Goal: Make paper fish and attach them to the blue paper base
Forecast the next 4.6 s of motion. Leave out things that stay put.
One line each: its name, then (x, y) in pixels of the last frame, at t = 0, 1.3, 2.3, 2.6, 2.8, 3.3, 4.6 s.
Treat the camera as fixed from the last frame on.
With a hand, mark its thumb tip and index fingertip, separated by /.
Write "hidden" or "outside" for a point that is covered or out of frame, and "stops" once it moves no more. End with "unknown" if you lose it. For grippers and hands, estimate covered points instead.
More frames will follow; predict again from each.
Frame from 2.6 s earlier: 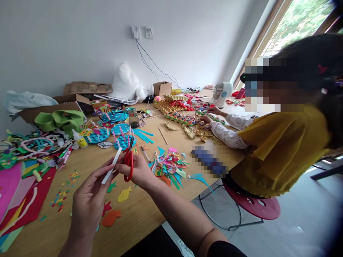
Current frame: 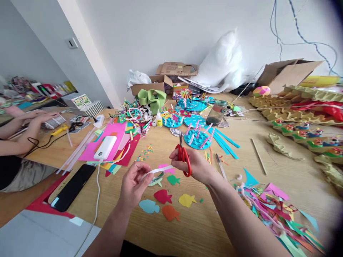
red-handled scissors: (183, 154) (173, 169) (168, 185) stops
long white tape strip: (159, 170) (147, 169) (149, 172) stops
right hand: (171, 164)/(171, 161) (163, 171)/(169, 168) (154, 186)/(174, 189) (153, 186)/(173, 191) (153, 186)/(173, 192) (153, 186)/(172, 191) (153, 186)/(170, 192)

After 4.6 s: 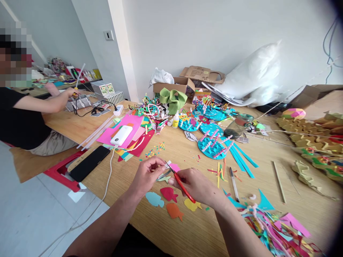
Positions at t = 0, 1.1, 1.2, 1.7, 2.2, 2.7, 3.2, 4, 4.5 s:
red-handled scissors: (181, 183) (179, 180) (180, 178) (175, 181) (170, 187) (174, 203) (201, 174) (202, 180) (202, 180)
long white tape strip: (165, 166) (162, 169) (160, 169) (151, 158) (151, 161) (146, 158) (146, 161) (150, 172) (143, 181)
small white tape piece: hidden hidden hidden (164, 167) (156, 176) (152, 169) (155, 170) (162, 181) hidden
left hand: (168, 166)/(165, 169) (164, 167)/(163, 169) (163, 166)/(161, 169) (159, 165)/(156, 151) (157, 172)/(156, 155) (153, 167)/(150, 150) (152, 171)/(149, 152) (157, 186)/(153, 162) (150, 195)/(145, 169)
right hand: (167, 180)/(181, 190) (169, 175)/(183, 186) (172, 172)/(184, 183) (172, 179)/(180, 181) (166, 187)/(176, 187) (174, 197)/(184, 199) (204, 174)/(207, 173) (163, 182)/(166, 184) (173, 204)/(177, 207)

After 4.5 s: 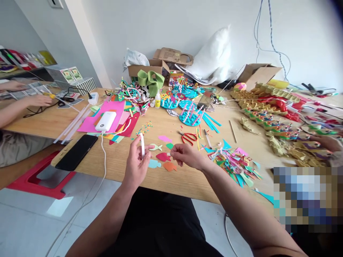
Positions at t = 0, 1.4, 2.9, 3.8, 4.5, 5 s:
red-handled scissors: (186, 137) (186, 137) (187, 139) (173, 160) (158, 161) (161, 159)
long white tape strip: (143, 145) (150, 157) (136, 153) (145, 161) (150, 167) (150, 162)
left hand: (151, 153)/(142, 137) (154, 169)/(154, 154) (137, 158)/(137, 150) (147, 164)/(143, 160) (155, 172)/(153, 165) (148, 164)/(148, 162)
right hand: (170, 156)/(173, 157) (172, 167)/(173, 171) (182, 146)/(184, 148) (169, 161)/(173, 160) (152, 162)/(158, 157) (156, 157)/(162, 156)

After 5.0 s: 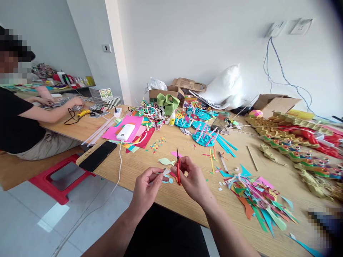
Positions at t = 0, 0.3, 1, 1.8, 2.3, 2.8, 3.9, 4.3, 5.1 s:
red-handled scissors: (178, 168) (181, 185) (176, 190) (176, 191) (179, 187) (179, 197) (175, 203) stops
long white tape strip: (166, 172) (160, 168) (162, 170) (161, 171) (149, 163) (155, 161) (156, 162) (152, 161) (149, 162)
small white tape piece: hidden hidden hidden hidden (168, 169) (164, 175) (167, 171) (173, 172) hidden
left hand: (164, 174)/(163, 172) (159, 170)/(158, 168) (161, 171)/(161, 171) (162, 172)/(161, 170) (159, 168)/(160, 166) (166, 174)/(165, 177) (163, 170)/(165, 171) (163, 172)/(165, 167) (159, 171)/(158, 165)
right hand: (172, 168)/(177, 169) (170, 184)/(179, 186) (163, 188)/(175, 194) (166, 187)/(180, 194) (173, 185)/(181, 185) (175, 194)/(181, 192) (170, 176)/(169, 180) (174, 173)/(176, 177) (198, 178)/(197, 180)

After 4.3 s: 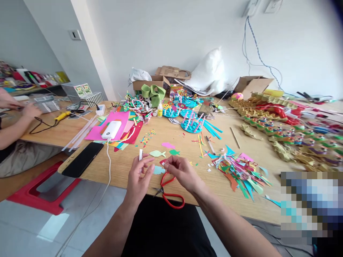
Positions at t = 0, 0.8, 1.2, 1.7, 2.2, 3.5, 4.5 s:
long white tape strip: (140, 156) (137, 158) (136, 158) (136, 158) (137, 158) (150, 162) (153, 163)
small white tape piece: (163, 163) hidden hidden hidden hidden (188, 163) (188, 163)
left hand: (153, 165)/(154, 159) (149, 165)/(148, 159) (147, 166)/(146, 159) (147, 166)/(146, 159) (148, 166)/(146, 159) (150, 168)/(149, 164) (154, 169)/(157, 166)
right hand: (164, 164)/(166, 168) (188, 164)/(188, 166) (188, 165)/(187, 166) (189, 166)/(188, 167) (189, 166)/(190, 167) (193, 163)/(196, 166) (159, 165)/(160, 168)

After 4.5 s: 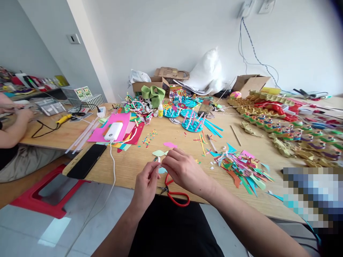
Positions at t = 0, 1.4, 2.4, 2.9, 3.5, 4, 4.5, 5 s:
red-handled scissors: (174, 193) (180, 182) (176, 184) (177, 185) (178, 183) (179, 180) (180, 196) (212, 185)
long white tape strip: (158, 162) (150, 163) (161, 168) (161, 168) (161, 167) (149, 160) stops
small white tape piece: hidden hidden hidden hidden hidden (164, 167) (158, 167) (155, 164)
left hand: (159, 168)/(161, 165) (152, 166)/(152, 164) (161, 168)/(162, 170) (161, 168)/(162, 170) (162, 168)/(163, 170) (160, 165)/(151, 153) (160, 165)/(152, 155) (158, 164)/(151, 155)
right hand: (164, 163)/(164, 167) (186, 183)/(177, 177) (166, 187)/(176, 180) (166, 185)/(175, 182) (169, 182)/(179, 179) (177, 179)/(180, 178) (178, 193)/(181, 190) (211, 184)/(216, 185)

